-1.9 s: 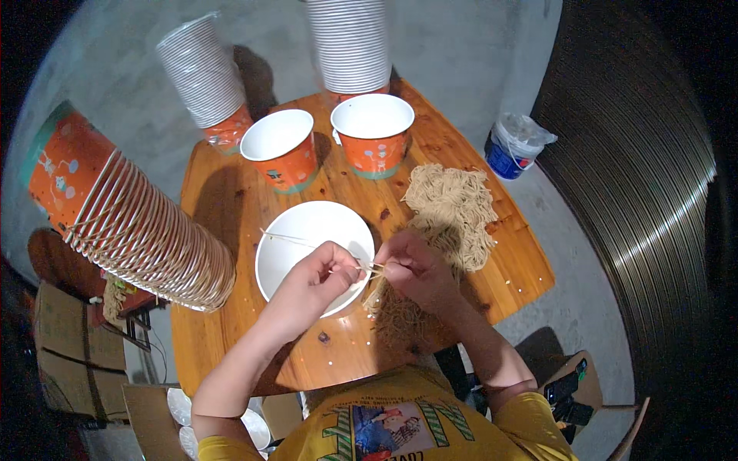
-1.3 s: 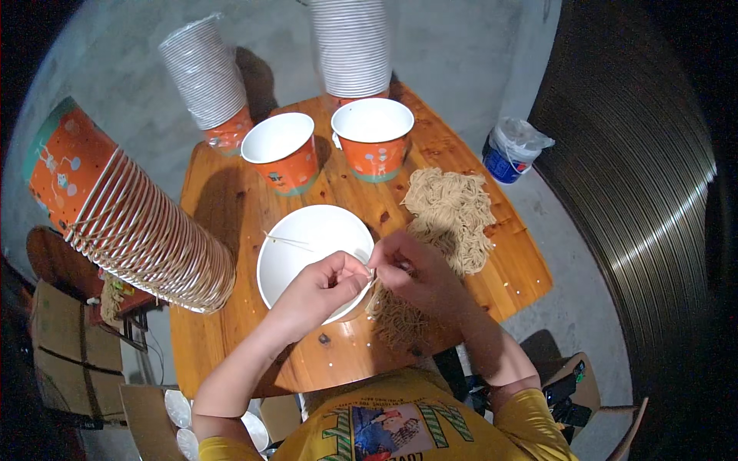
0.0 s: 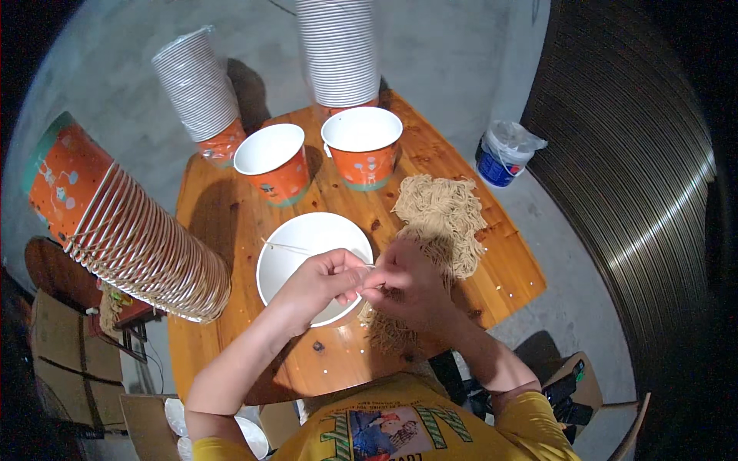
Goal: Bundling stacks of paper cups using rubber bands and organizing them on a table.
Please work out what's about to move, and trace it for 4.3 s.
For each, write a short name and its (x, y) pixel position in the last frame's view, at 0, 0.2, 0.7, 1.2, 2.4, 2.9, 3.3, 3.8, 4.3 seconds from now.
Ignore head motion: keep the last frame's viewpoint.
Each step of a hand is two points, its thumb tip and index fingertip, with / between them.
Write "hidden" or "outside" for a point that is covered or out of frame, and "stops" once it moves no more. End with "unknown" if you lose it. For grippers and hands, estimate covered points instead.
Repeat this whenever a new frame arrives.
left hand: (365, 273)/(367, 276) (364, 275)/(367, 276) (359, 281)/(357, 269) (361, 282)/(356, 266) (359, 291)/(351, 267) (362, 292)/(360, 283) (363, 292)/(356, 283) (359, 287)/(354, 282) (365, 290)/(361, 282)
right hand: (368, 294)/(374, 290) (361, 303)/(367, 295) (372, 280)/(375, 276) (371, 279)/(374, 274) (370, 283)/(375, 281) (371, 278)/(377, 274) stops

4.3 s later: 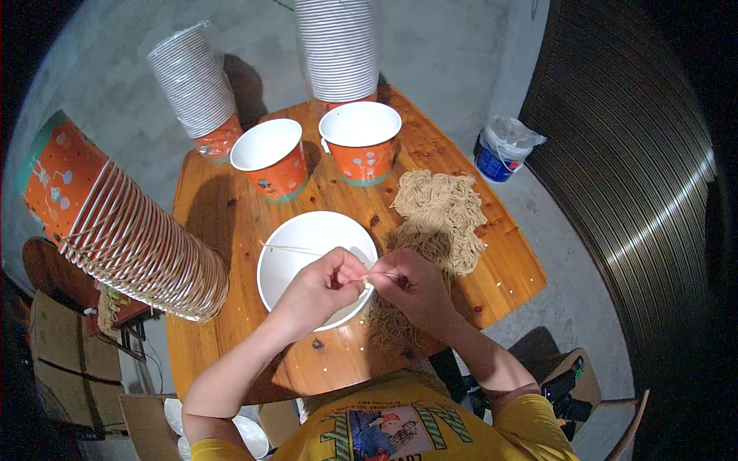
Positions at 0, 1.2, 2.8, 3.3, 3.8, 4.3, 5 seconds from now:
left hand: (364, 288)/(361, 280) (361, 278)/(353, 272) (364, 281)/(355, 254) (366, 282)/(358, 253) (366, 281)/(358, 253) (364, 281)/(358, 255) (362, 288)/(361, 271)

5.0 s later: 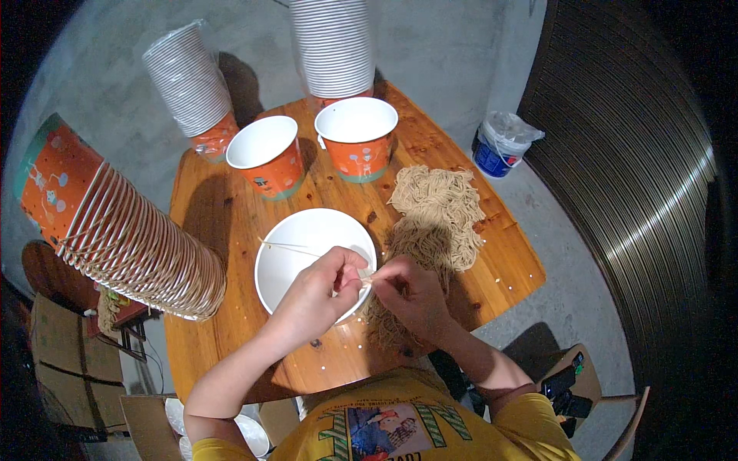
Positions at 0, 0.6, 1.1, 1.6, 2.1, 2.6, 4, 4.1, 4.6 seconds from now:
left hand: (358, 286)/(357, 269) (360, 287)/(359, 284) stops

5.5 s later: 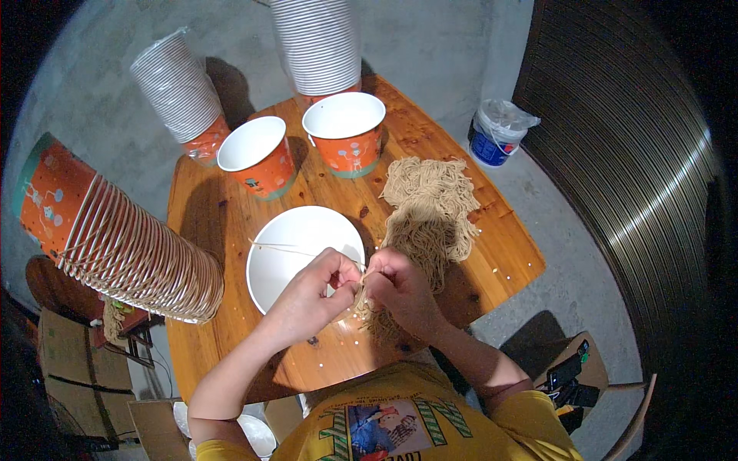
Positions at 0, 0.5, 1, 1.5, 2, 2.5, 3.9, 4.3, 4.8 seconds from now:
orange paper bucket cup: (306, 263) (306, 263) (306, 263) (306, 263) (306, 263) (300, 260) (305, 245) (317, 240) (349, 219)
tan twine string: (363, 277) (365, 277) (363, 275) (359, 280) (357, 280) (355, 278) (347, 293) (345, 289) (352, 293)
left hand: (353, 290)/(351, 281) (353, 290)/(351, 282) (351, 287)/(350, 280) (347, 275)/(346, 274) (345, 274)/(345, 273) (338, 267)/(335, 269) (344, 313)/(345, 305) (340, 300)/(344, 300) (332, 287)/(338, 288)
right hand: (368, 277)/(373, 282) (374, 279)/(377, 282) (371, 284)/(375, 278) (368, 300)/(372, 294) (366, 305)/(369, 297) (363, 302)/(367, 291) (359, 328)/(359, 321) (356, 329)/(354, 324) (359, 327)/(350, 320)

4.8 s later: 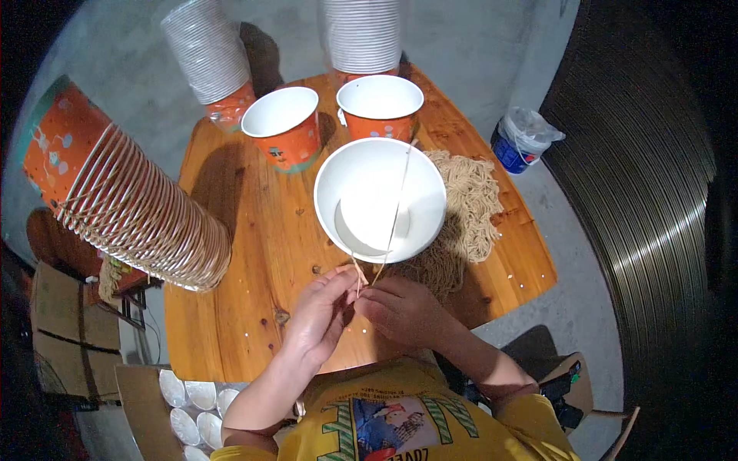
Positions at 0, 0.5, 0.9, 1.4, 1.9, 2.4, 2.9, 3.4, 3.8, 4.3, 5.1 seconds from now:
orange paper bucket cup: (379, 202) (364, 203) (361, 202) (363, 200) (368, 193) (52, 128) hidden (46, 135) (61, 150) stops
orange paper bucket cup: (285, 128) (285, 128) (285, 128) (285, 128) (285, 128) (285, 128) (285, 128) (285, 128) (285, 128) (285, 128) (284, 190)
tan twine string: (371, 279) (367, 270) (363, 269) (365, 259) (412, 164) (217, 128) (45, 142) (62, 148) (79, 168) (79, 192) hidden
left hand: (351, 270)/(357, 272) (345, 266)/(359, 263) (342, 257)/(354, 260) (340, 264)/(347, 261) (322, 242)/(311, 192) unknown
right hand: (371, 315)/(364, 307) (366, 309)/(361, 299) (362, 306)/(363, 302) (383, 312)/(361, 295) (433, 204)/(430, 190) (160, 42)/(156, 59) unknown

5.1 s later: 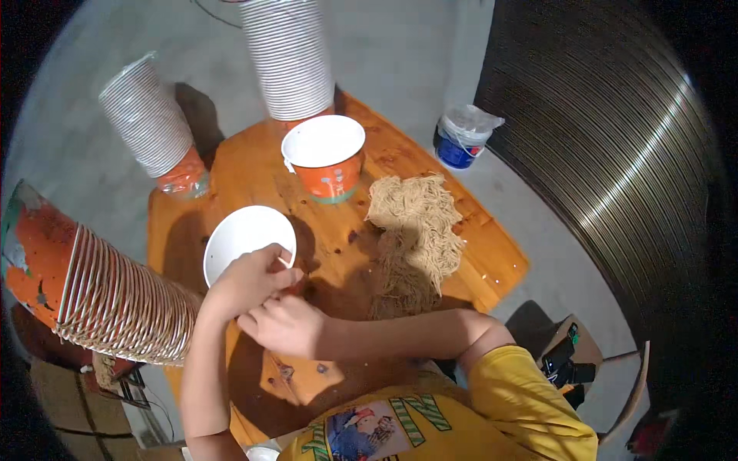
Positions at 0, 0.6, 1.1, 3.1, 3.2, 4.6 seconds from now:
orange paper bucket cup: (253, 254) (254, 267) stops
tan twine string: hidden hidden (387, 279) (312, 303) (310, 306) (310, 314)
left hand: (297, 272)/(284, 267) (303, 317)/(303, 306) (381, 302)/(385, 292) (345, 342)/(340, 333) (336, 339)/(329, 329) (305, 324)/(297, 319)
right hand: (261, 326)/(251, 314) (404, 267)/(397, 263) (402, 277)/(398, 271) (315, 293)/(316, 297) (316, 297)/(317, 301) (316, 314)/(319, 314)

